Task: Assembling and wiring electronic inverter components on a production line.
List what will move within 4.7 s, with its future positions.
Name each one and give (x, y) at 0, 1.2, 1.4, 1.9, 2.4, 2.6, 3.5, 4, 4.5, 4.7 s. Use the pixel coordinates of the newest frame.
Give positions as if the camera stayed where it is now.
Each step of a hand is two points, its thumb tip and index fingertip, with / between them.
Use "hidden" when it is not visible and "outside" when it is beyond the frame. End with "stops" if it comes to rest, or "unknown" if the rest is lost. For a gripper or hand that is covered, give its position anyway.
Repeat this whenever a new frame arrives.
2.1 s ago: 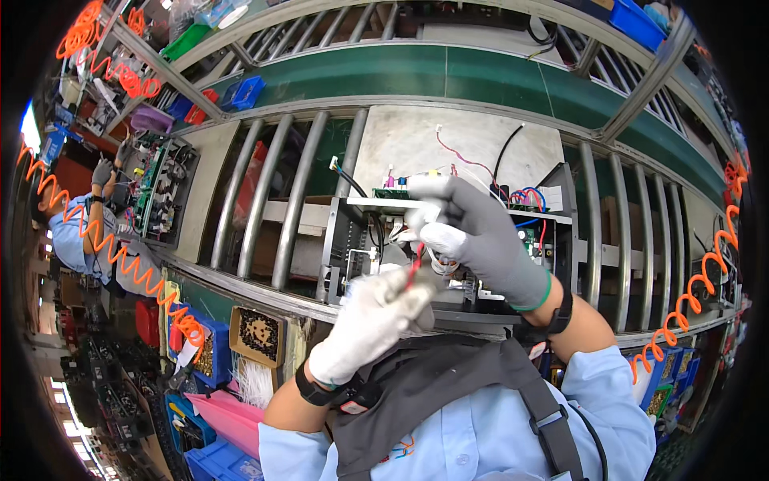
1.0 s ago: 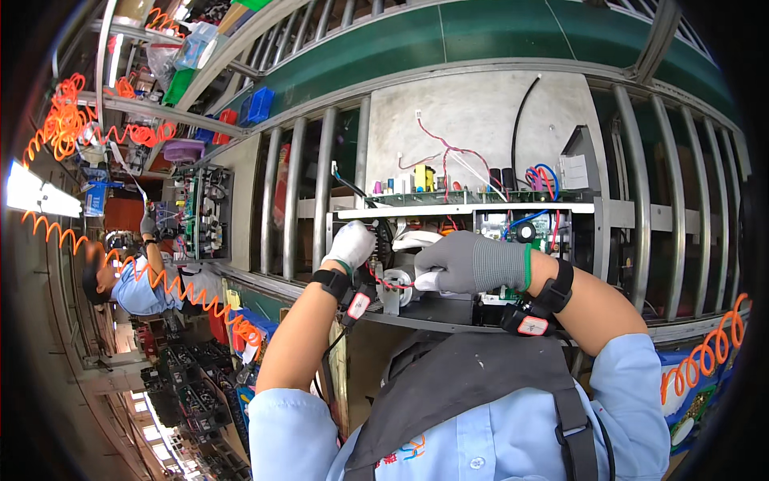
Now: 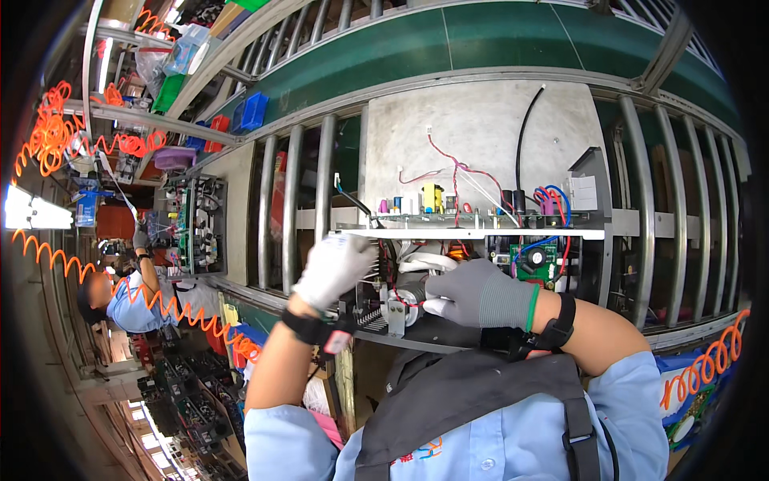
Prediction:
red and black twisted wire with white connector: (402, 299) (387, 269) (393, 268) (355, 207) (350, 202) (355, 200) stops
left hand: (370, 248)/(361, 252) (389, 224)/(395, 220) (387, 217)/(388, 217) (329, 185)/(325, 182) (387, 251)/(390, 237) (392, 248)/(393, 243) (404, 244)/(405, 250) stops
right hand: (435, 306)/(441, 298) (448, 292)/(451, 287) (446, 281)/(447, 278) (396, 262)/(401, 254) (378, 239)/(403, 249) (426, 214)/(433, 197) (542, 172)/(539, 173) (525, 184)/(531, 179) (509, 204)/(525, 193) (503, 203)/(520, 187)

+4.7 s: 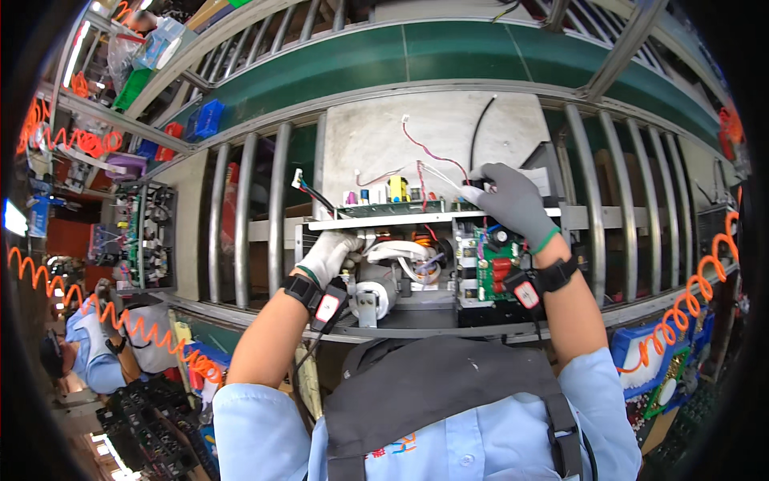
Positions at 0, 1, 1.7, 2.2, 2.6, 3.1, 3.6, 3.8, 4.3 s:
translucent white cable tie: hidden hidden (666, 343) (571, 360) (426, 317) (492, 225) (466, 224) (457, 227) (442, 230)
left hand: (359, 242)/(363, 246) (367, 288)/(364, 280) (356, 273)/(341, 265) (481, 365)/(495, 275) (418, 326)/(427, 323) (435, 259)/(435, 232) (428, 273)/(420, 239) (425, 269)/(415, 237) (420, 269)/(406, 238)
right hand: (464, 194)/(478, 181) (647, 352)/(648, 353) (665, 340)/(666, 339) (612, 353)/(616, 347) (455, 310)/(455, 304) (573, 186)/(564, 187) (503, 190)/(501, 193) (514, 183)/(510, 183) (473, 200)/(472, 199)

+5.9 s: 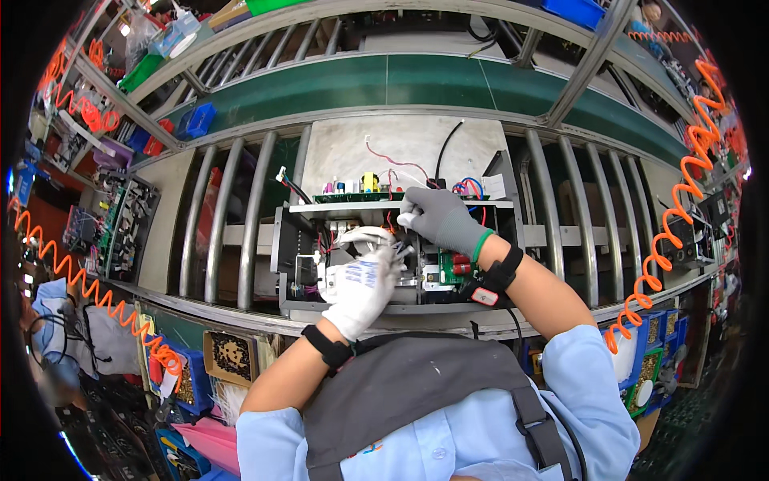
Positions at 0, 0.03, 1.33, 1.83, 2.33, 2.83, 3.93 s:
translucent white cable tie: (402, 244) (405, 250) (391, 244) (392, 247) (392, 248) (391, 233) (405, 214)
left hand: (392, 266)/(387, 257) (393, 268)/(389, 260) (403, 255)/(391, 262) (406, 256)/(396, 263) (404, 259)/(392, 265) (399, 245)/(387, 246) (400, 243)/(388, 256)
right hand: (402, 221)/(410, 213) (402, 221)/(410, 213) (410, 230)/(404, 234) (411, 232)/(405, 236) (408, 235)/(405, 237) (405, 238)/(401, 236) (448, 191)/(434, 193)

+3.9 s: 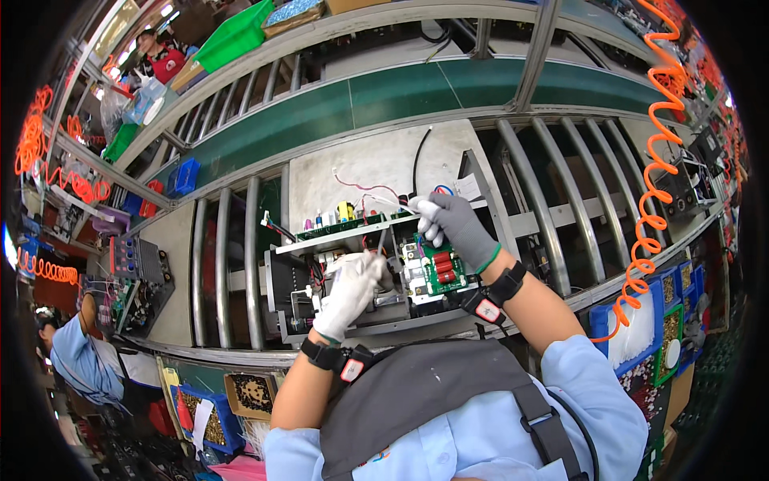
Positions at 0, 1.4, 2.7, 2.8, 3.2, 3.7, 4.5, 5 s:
translucent white cable tie: (384, 234) (378, 274) (386, 277) (387, 277) (388, 279) (381, 274) (388, 267) (391, 272)
left hand: (385, 263)/(377, 277) (373, 287)/(357, 269) (373, 278)/(367, 268) (374, 279)/(369, 271) (372, 283)/(372, 273) (367, 276)/(370, 267) (383, 270)/(381, 273) (384, 271)/(382, 272)
right hand: (420, 205)/(409, 208) (394, 265)/(395, 266) (396, 269)/(391, 266) (397, 268)/(393, 264) (402, 271)/(396, 266) (397, 272)/(395, 266) (400, 262)/(390, 259) (391, 265)/(383, 256)

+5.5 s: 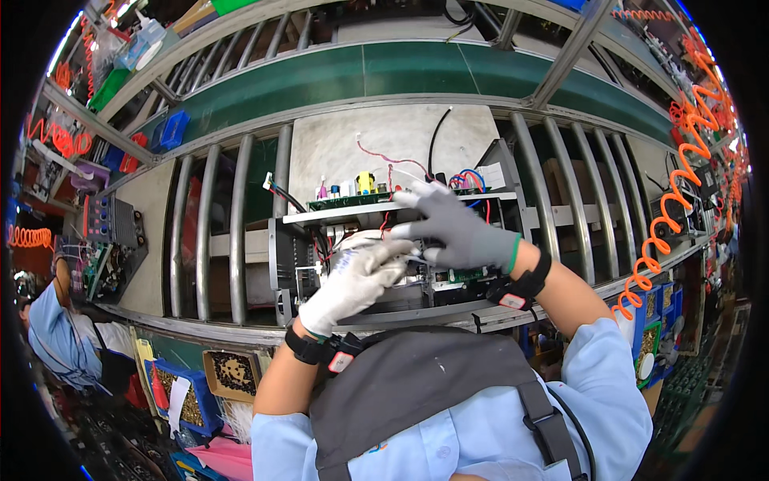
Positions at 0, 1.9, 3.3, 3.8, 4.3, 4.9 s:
left hand: (398, 267)/(407, 254) (400, 259)/(386, 249) (364, 269)/(362, 246) (314, 228)/(313, 229) (320, 214)/(363, 183) (438, 287)/(430, 232)
right hand: (428, 247)/(398, 232) (499, 196)/(506, 157) (423, 240)/(405, 216) (384, 215)/(373, 203) (431, 250)/(415, 220) (620, 324)/(624, 309)

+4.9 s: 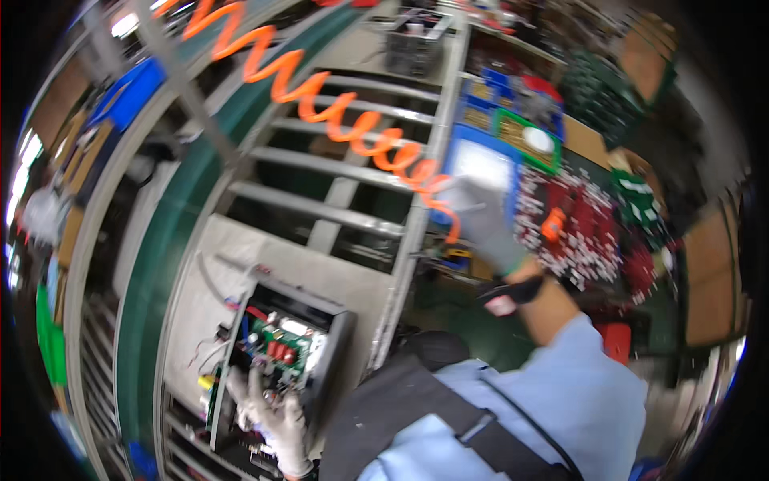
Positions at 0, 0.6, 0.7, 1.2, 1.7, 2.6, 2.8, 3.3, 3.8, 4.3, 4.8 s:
open grey inverter chassis with circuit boards: (279, 367) (279, 367) (286, 373) (267, 364) (300, 346) (266, 379) stops
red and black twisted wire with white connector: (203, 420) (203, 420) (203, 420) (203, 420) (203, 420) (203, 420) (203, 420) (240, 419) (223, 408) (230, 382) (238, 380)
left hand: (296, 391)/(256, 366) (223, 442)/(197, 442) (246, 447)/(239, 443) (238, 442)/(235, 440) (324, 454)/(321, 456) (289, 465)/(286, 442) (217, 452)/(220, 448) (218, 459)/(236, 463) (188, 446)/(204, 429) (216, 425)/(218, 408) (218, 413)/(234, 411)
right hand: (455, 210)/(442, 197) (252, 244)/(252, 215) (246, 256)/(254, 236) (258, 214)/(251, 207) (350, 252)/(342, 222) (385, 401)/(355, 380) (444, 370)/(446, 350) (307, 412)/(254, 375) (403, 373)/(394, 362) (201, 408)/(192, 401) (211, 391)/(211, 378)

